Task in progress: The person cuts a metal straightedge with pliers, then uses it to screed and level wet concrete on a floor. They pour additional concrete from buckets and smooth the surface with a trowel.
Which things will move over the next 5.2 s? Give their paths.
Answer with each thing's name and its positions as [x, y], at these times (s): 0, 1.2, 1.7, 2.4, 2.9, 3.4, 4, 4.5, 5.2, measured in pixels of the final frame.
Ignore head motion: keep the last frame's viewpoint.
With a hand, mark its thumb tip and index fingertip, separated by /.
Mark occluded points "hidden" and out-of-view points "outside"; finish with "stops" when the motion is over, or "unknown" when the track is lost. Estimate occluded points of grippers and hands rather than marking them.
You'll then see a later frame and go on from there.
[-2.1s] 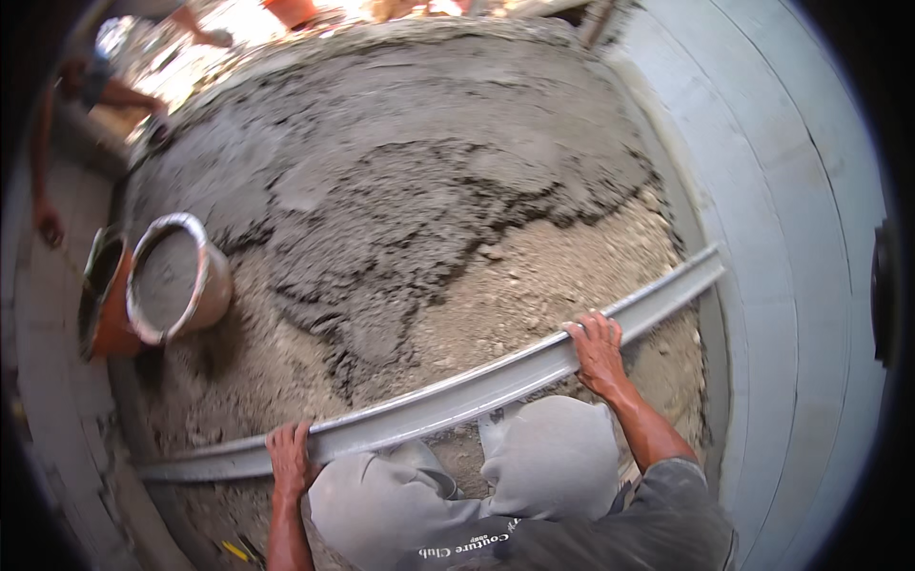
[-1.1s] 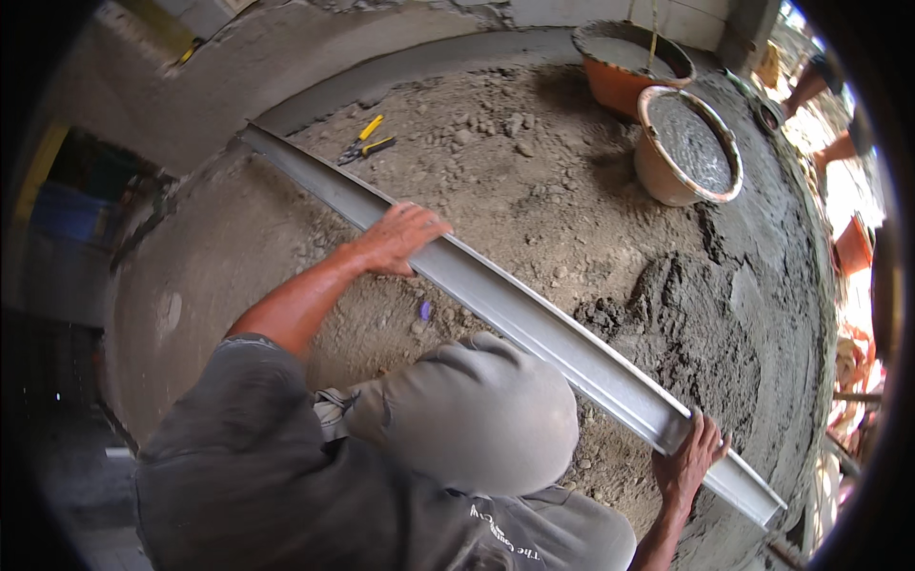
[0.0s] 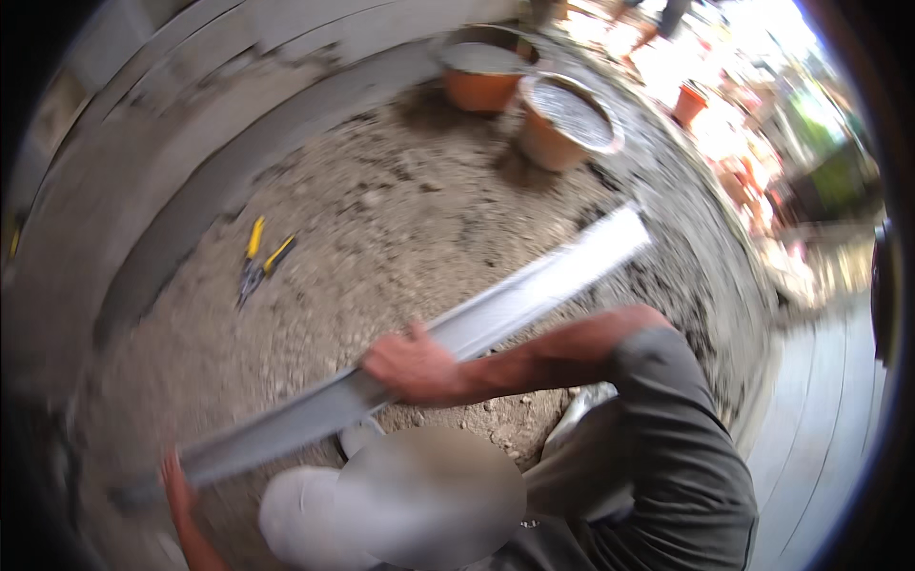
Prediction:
long silver metal straightedge: [383, 374] [301, 390] [323, 352] [323, 352] [319, 365] [341, 389] [341, 394] stops
yellow and black cutting pliers: [259, 266] [255, 274] [258, 286] [329, 273] [468, 287] [487, 307] stops
left hand: [194, 487]/[174, 449] [270, 425]/[259, 411] [255, 302]/[280, 274] [305, 268]/[312, 247] [337, 338]/[317, 329] [343, 383]/[323, 373] [343, 388]/[325, 379] [345, 386]/[326, 380] [360, 383]/[334, 368]
right hand: [392, 385]/[371, 363] [283, 270]/[284, 264] [293, 320]/[312, 307] [349, 316]/[327, 280] [490, 324]/[464, 293] [516, 339]/[488, 302] [507, 336]/[486, 296] [505, 336]/[483, 297] [496, 341]/[490, 321]

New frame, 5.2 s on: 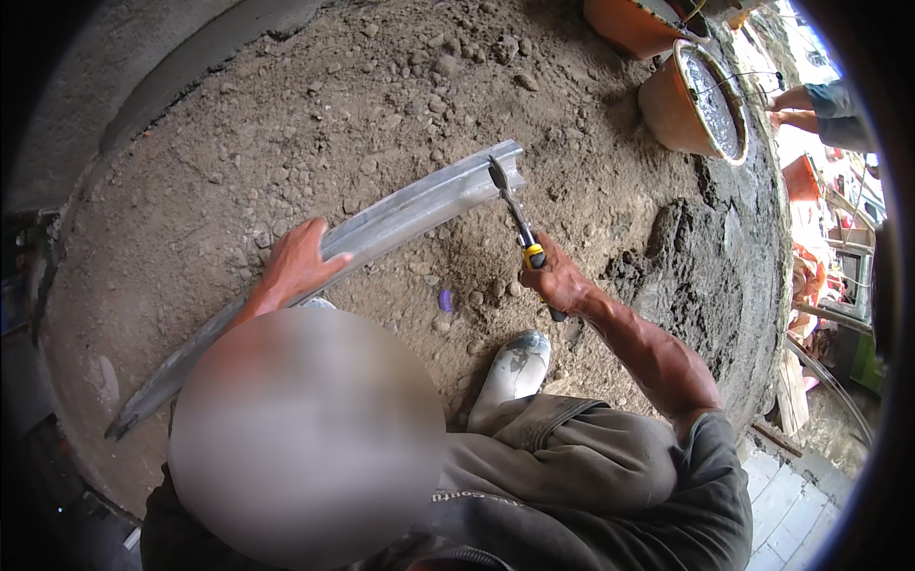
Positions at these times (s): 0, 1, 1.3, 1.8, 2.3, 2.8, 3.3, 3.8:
long silver metal straightedge: [325, 264] [335, 256] [308, 277] [296, 285] [330, 268] [327, 271] [327, 271] [337, 251]
yellow and black cutting pliers: [528, 240] [537, 254] [542, 262] [552, 257] [540, 255] stops
left hand: [345, 257]/[324, 228] [420, 211]/[422, 198] [427, 211]/[422, 201] [436, 209]/[437, 194] [425, 210]/[421, 203] [542, 256]/[511, 260] [555, 270]/[518, 282] [444, 210]/[445, 186]
right hand: [523, 277]/[525, 250] [536, 300]/[532, 259] [537, 306]/[536, 271] [537, 297]/[538, 267] [526, 284]/[526, 259] [525, 286]/[528, 270] [531, 297]/[544, 268] [548, 301]/[535, 261]

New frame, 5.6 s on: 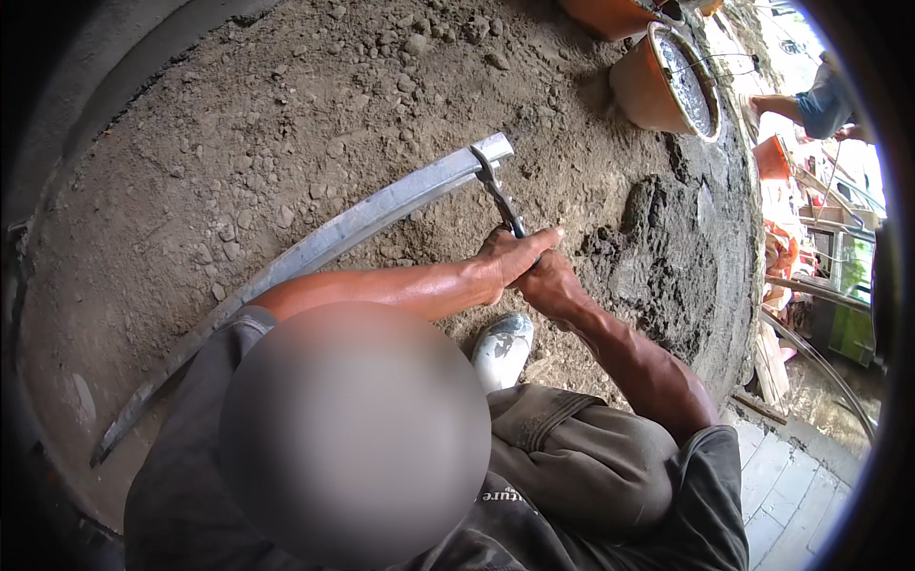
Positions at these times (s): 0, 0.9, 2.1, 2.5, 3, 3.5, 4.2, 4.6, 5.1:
long silver metal straightedge: [293, 263] [285, 247] [289, 248] [291, 250] [291, 246] [305, 254] [306, 261] [308, 266] [312, 273]
yellow and black cutting pliers: [518, 228] [489, 228] [500, 231] [502, 230] [493, 239] [492, 252] [491, 254] [497, 258] [501, 259]
left hand: [548, 237]/[538, 259] [393, 189]/[389, 173] [380, 184]/[380, 179] [385, 185]/[384, 181] [387, 187]/[391, 180] [375, 193]/[384, 172] [378, 205]/[390, 178] [380, 210]/[392, 185] [385, 220]/[395, 192]
right hand: [505, 272]/[510, 277] [498, 270]/[495, 270] [508, 275]/[502, 250] [506, 266]/[508, 269] [500, 280]/[496, 260] [503, 292]/[494, 261] [498, 294]/[489, 262] stops

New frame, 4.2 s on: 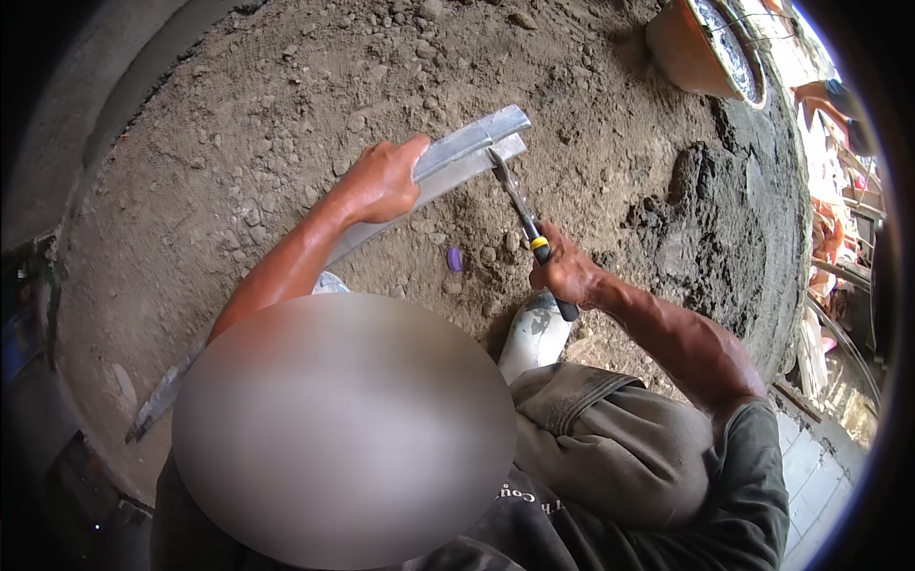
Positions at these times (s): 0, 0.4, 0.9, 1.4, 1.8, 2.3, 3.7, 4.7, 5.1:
long silver metal straightedge: [335, 246] [337, 250] [341, 258] [335, 241] [335, 241] [335, 241] [317, 234] [285, 230] [289, 240]
yellow and black cutting pliers: [533, 233] [539, 237] [543, 239] [548, 242] [546, 233] [542, 233] [531, 209] [528, 200] [614, 183]
left hand: [408, 183]/[420, 154] [411, 189]/[423, 161] [416, 199]/[426, 169] [502, 235]/[487, 191] [561, 223]/[557, 241] [551, 215]/[555, 225] [428, 191]/[410, 141] [379, 189]/[391, 121] [400, 205]/[394, 128]
right hand: [540, 276]/[531, 241] [544, 281]/[530, 243] [540, 279]/[527, 243] [536, 271]/[536, 246] [533, 263]/[561, 227] [544, 282]/[551, 256] [541, 250]/[554, 239] [539, 252]/[537, 237] [640, 230]/[612, 189]

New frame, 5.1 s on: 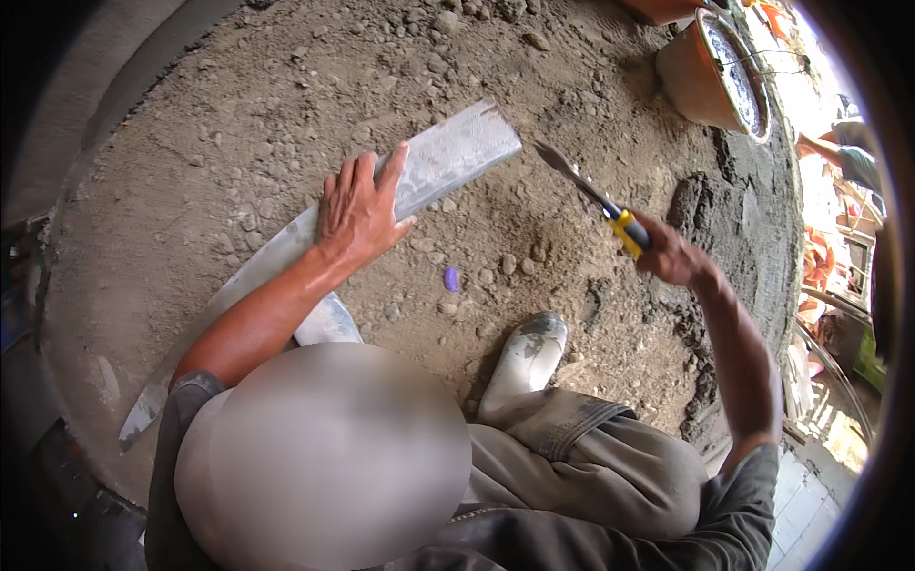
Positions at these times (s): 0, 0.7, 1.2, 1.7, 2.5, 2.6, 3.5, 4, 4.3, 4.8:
long silver metal straightedge: [286, 251] [320, 291] [305, 296] [315, 290] [307, 297] [305, 296] [306, 299] [301, 312] [307, 302] [324, 301]
yellow and black cutting pliers: [613, 213] [606, 174] [605, 193] [537, 231] [593, 207] [589, 210] [550, 284] [518, 329] [564, 291] [598, 268]
left hand: [400, 222]/[399, 144] [427, 281]/[425, 208] [436, 291]/[425, 216] [440, 281]/[428, 212] [427, 295]/[430, 224] [424, 296]/[428, 226] [434, 304]/[441, 237] [452, 301]/[447, 241] [457, 285]/[444, 258] [439, 288]/[434, 256]
right hand: [635, 260]/[611, 219] [664, 180]/[600, 147] [665, 220]/[622, 182] [542, 292]/[599, 228] [628, 200]/[595, 169] [614, 208]/[583, 177] [532, 345]/[598, 319] [480, 363]/[560, 352] [562, 341]/[608, 279] [639, 282]/[605, 235]

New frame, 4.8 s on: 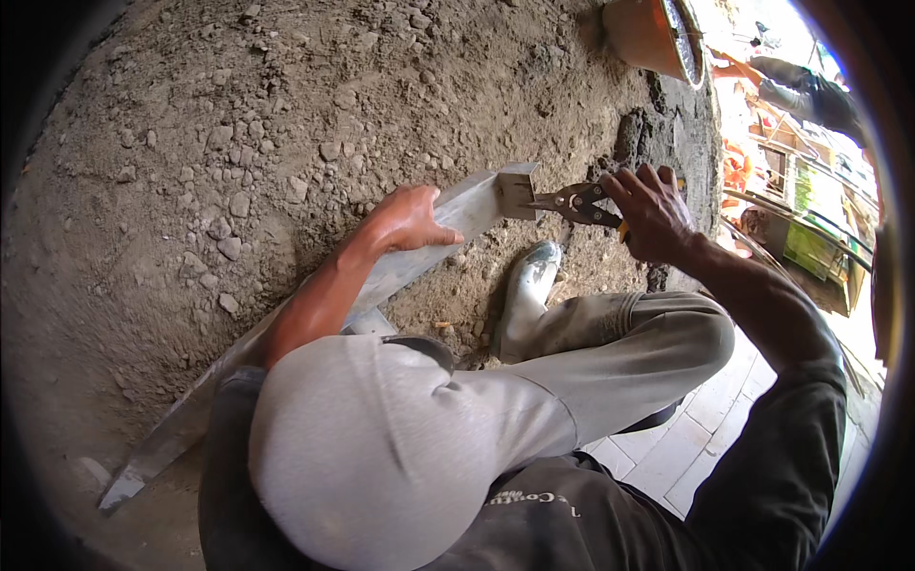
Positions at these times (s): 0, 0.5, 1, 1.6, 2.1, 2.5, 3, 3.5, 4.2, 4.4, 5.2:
long silver metal straightedge: [336, 290] [364, 298] [362, 296] [363, 296] [371, 303] [365, 300] [367, 302] [370, 295] [362, 301] [366, 299] [379, 289]
yellow and black cutting pliers: [600, 207] [556, 171] [607, 231] [533, 305] [595, 226] [552, 147] [600, 215] [518, 309] [589, 182] [555, 146] [453, 338]
left hand: [456, 245]/[432, 214] [459, 258]/[434, 224] [467, 244]/[440, 222] [469, 247]/[450, 223] [467, 254]/[451, 227] [453, 248]/[434, 225] [462, 242]/[437, 220] [470, 245]/[449, 225] [453, 243]/[443, 221] [454, 242]/[442, 218] [481, 228]/[457, 204]
right hand: [632, 215]/[607, 181] [562, 163]/[539, 150] [632, 248]/[620, 225] [520, 338]/[562, 320] [614, 226]/[599, 207] [553, 128]/[542, 136] [627, 228]/[606, 202] [487, 335]/[526, 330] [596, 165]/[584, 162] [549, 124]/[535, 125] [498, 360]/[507, 325]

